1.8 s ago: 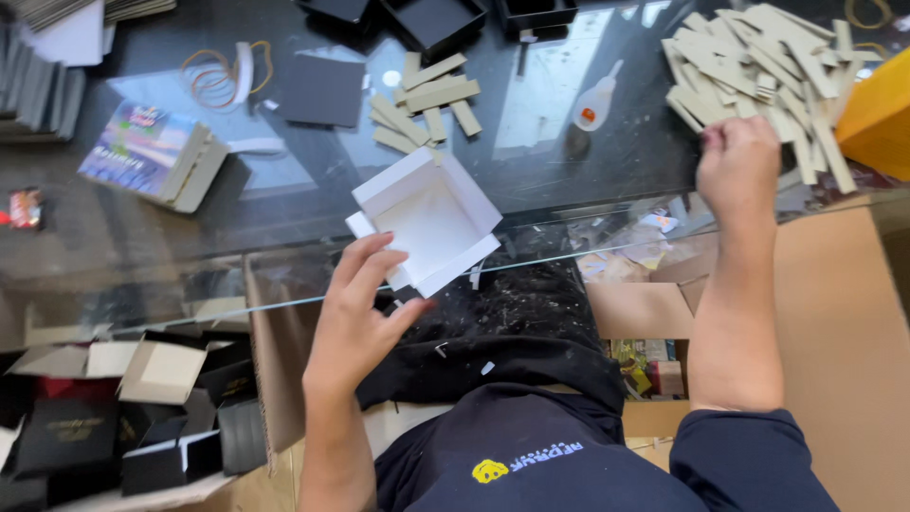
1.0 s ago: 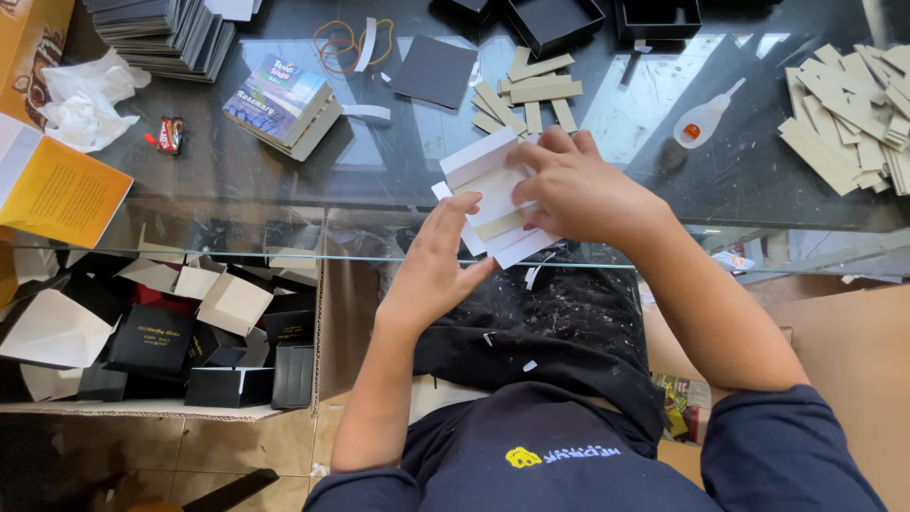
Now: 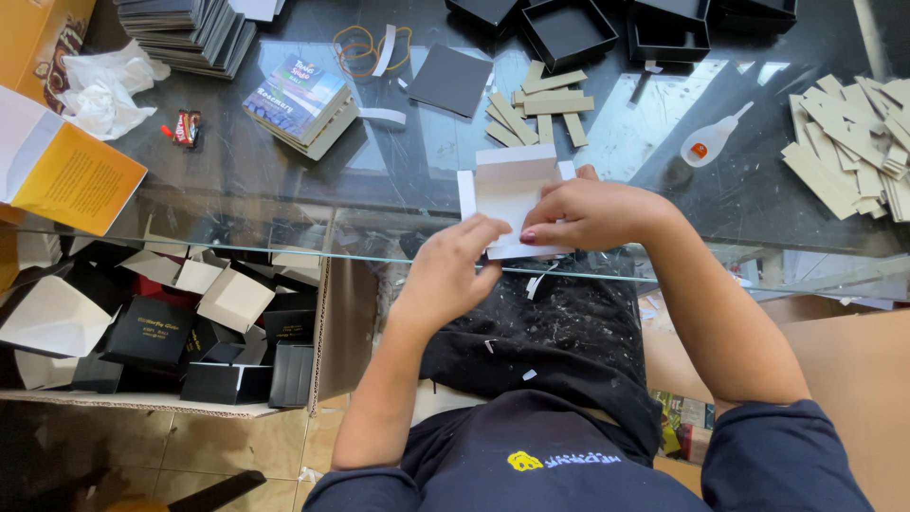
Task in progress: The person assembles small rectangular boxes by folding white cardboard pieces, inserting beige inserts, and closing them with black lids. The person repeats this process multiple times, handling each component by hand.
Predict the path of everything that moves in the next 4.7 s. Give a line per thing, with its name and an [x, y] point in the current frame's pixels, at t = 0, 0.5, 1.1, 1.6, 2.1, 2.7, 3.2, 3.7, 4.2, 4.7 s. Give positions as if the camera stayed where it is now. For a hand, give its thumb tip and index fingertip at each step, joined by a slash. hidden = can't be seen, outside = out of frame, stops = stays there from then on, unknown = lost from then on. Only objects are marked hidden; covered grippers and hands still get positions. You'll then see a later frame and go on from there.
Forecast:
black and white cardboard box tray: [515, 202] [511, 213] [521, 210] [522, 214] [512, 212] [514, 216] [521, 218] [505, 214] stops
long beige cardboard strip: hidden hidden [843, 163] [778, 145] [510, 180] [509, 179] [540, 198] [535, 200] [529, 189] [529, 184]
short beige cardboard strip: [559, 105] [559, 105] [559, 105] [559, 105] [559, 105] [559, 105] [554, 101] [539, 108] [503, 239] [499, 252]
left hand: [496, 263]/[511, 233] [504, 275]/[512, 263] [533, 270]/[513, 256] [533, 275]/[512, 257] [530, 279]/[516, 262] [548, 291]/[511, 263] [542, 288]/[492, 252] [489, 281]/[489, 229] [492, 283]/[487, 219] [490, 277]/[484, 264]
right hand: [524, 241]/[537, 252] [534, 268]/[524, 236] [836, 189]/[844, 197] [768, 151]/[750, 148] [547, 199]/[535, 193] [523, 184]/[517, 156] [553, 104]/[560, 102] [563, 136]/[561, 133] [536, 235]/[542, 244] [531, 246]/[536, 250]

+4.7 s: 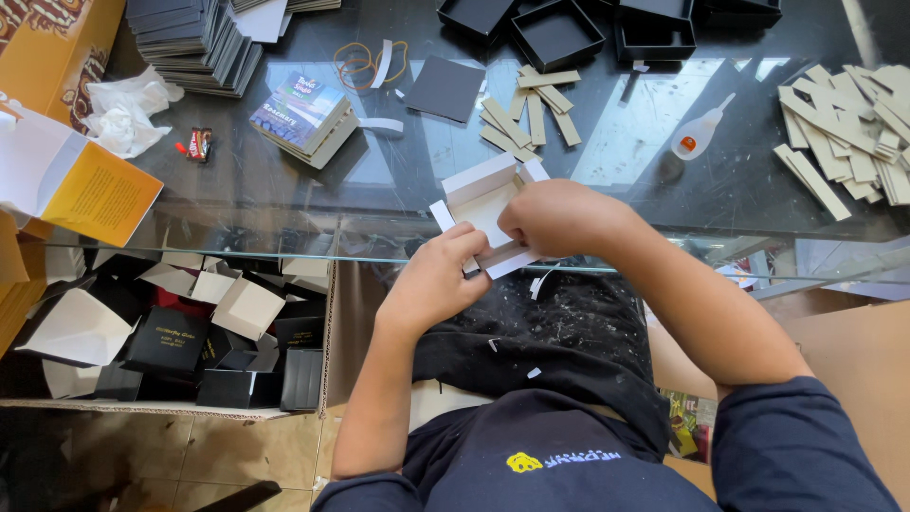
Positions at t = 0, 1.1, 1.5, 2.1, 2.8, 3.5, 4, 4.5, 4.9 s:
black and white cardboard box tray: [493, 215] [489, 196] [512, 199] [498, 207] [503, 206] [454, 159] [426, 144] [465, 206] [466, 207]
short beige cardboard strip: [505, 121] [505, 121] [505, 121] [505, 121] [505, 121] [519, 138] [530, 131] [490, 207] [474, 233]
left hand: [487, 274]/[481, 262] [487, 238]/[432, 174] [480, 250]/[469, 188] [472, 243]/[455, 200] [469, 226]/[459, 211] [434, 228]/[449, 195] [416, 207]/[429, 181] [474, 293]/[463, 245] [464, 264]/[458, 215]
right hand: [527, 245]/[532, 248] [502, 258]/[495, 215] [488, 271]/[513, 218] [525, 225]/[547, 218] [517, 207]/[525, 176] [540, 157]/[543, 157] [558, 145]/[547, 142] [517, 202]/[506, 205] [507, 222]/[501, 232]

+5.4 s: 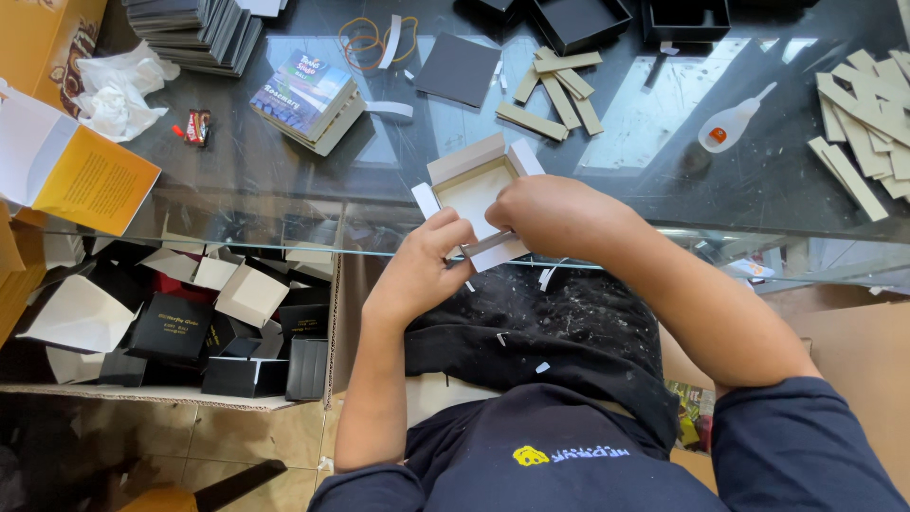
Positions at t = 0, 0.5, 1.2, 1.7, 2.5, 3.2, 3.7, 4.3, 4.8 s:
black and white cardboard box tray: [481, 201] [476, 195] [468, 157] [509, 179] [507, 184] [511, 185] [511, 182] [508, 196] [510, 187]
left hand: [471, 261]/[468, 250] [468, 258]/[464, 252] [480, 229]/[414, 170] [477, 234]/[466, 178] [473, 216]/[463, 193] [472, 213]/[462, 195] [472, 214]/[463, 196] [483, 225]/[437, 165] [484, 223]/[492, 217]
right hand: [522, 235]/[518, 241] [517, 225]/[522, 229] [505, 190]/[510, 194] [528, 216]/[521, 212] [522, 202]/[529, 141] [527, 218]/[539, 218] [511, 229]/[541, 211] [545, 228]/[530, 212] [552, 203]/[533, 198]

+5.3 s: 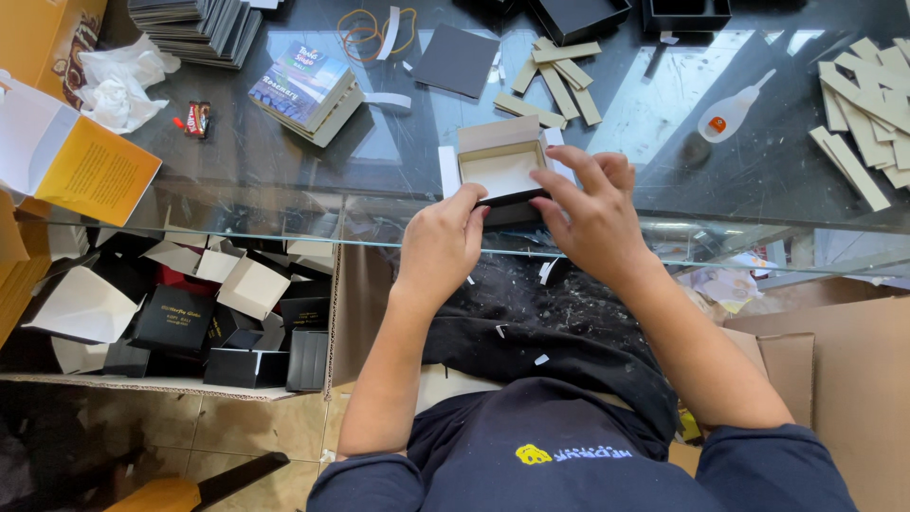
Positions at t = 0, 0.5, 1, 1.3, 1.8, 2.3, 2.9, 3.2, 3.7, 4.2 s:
left hand: [481, 210]/[484, 200] [491, 210]/[499, 200] [516, 210]/[517, 211] [516, 213]/[521, 208] [522, 216]/[521, 215] [489, 249]/[491, 232] [519, 250]/[517, 238] [524, 261]/[503, 237] [510, 224]/[516, 206] [507, 217]/[507, 195]
right hand: [537, 196]/[533, 174] [525, 221]/[527, 186] [528, 228]/[530, 184] [530, 224]/[528, 187] [521, 232]/[534, 206] [527, 225]/[534, 214] [534, 250]/[535, 234] [560, 208]/[551, 205] [557, 185]/[545, 183] [549, 216]/[548, 206]

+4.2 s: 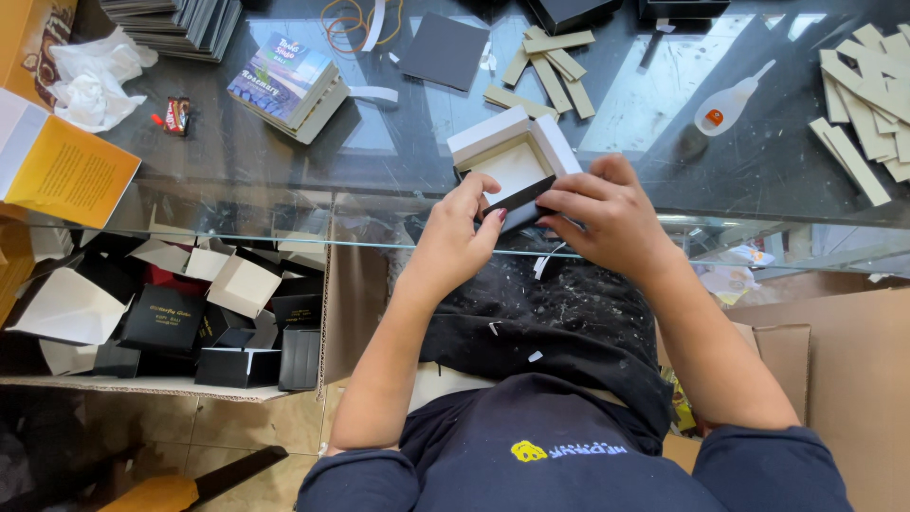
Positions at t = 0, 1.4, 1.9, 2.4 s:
black and white cardboard box tray: [512, 168] [527, 186] [527, 182] [533, 180]
left hand: [498, 214]/[498, 192] [519, 250]/[512, 231] [519, 213]/[521, 213] [516, 215]/[513, 201]
right hand: [541, 212]/[540, 203] [577, 211]/[564, 208] [568, 179]/[555, 186] [554, 219]/[556, 208]

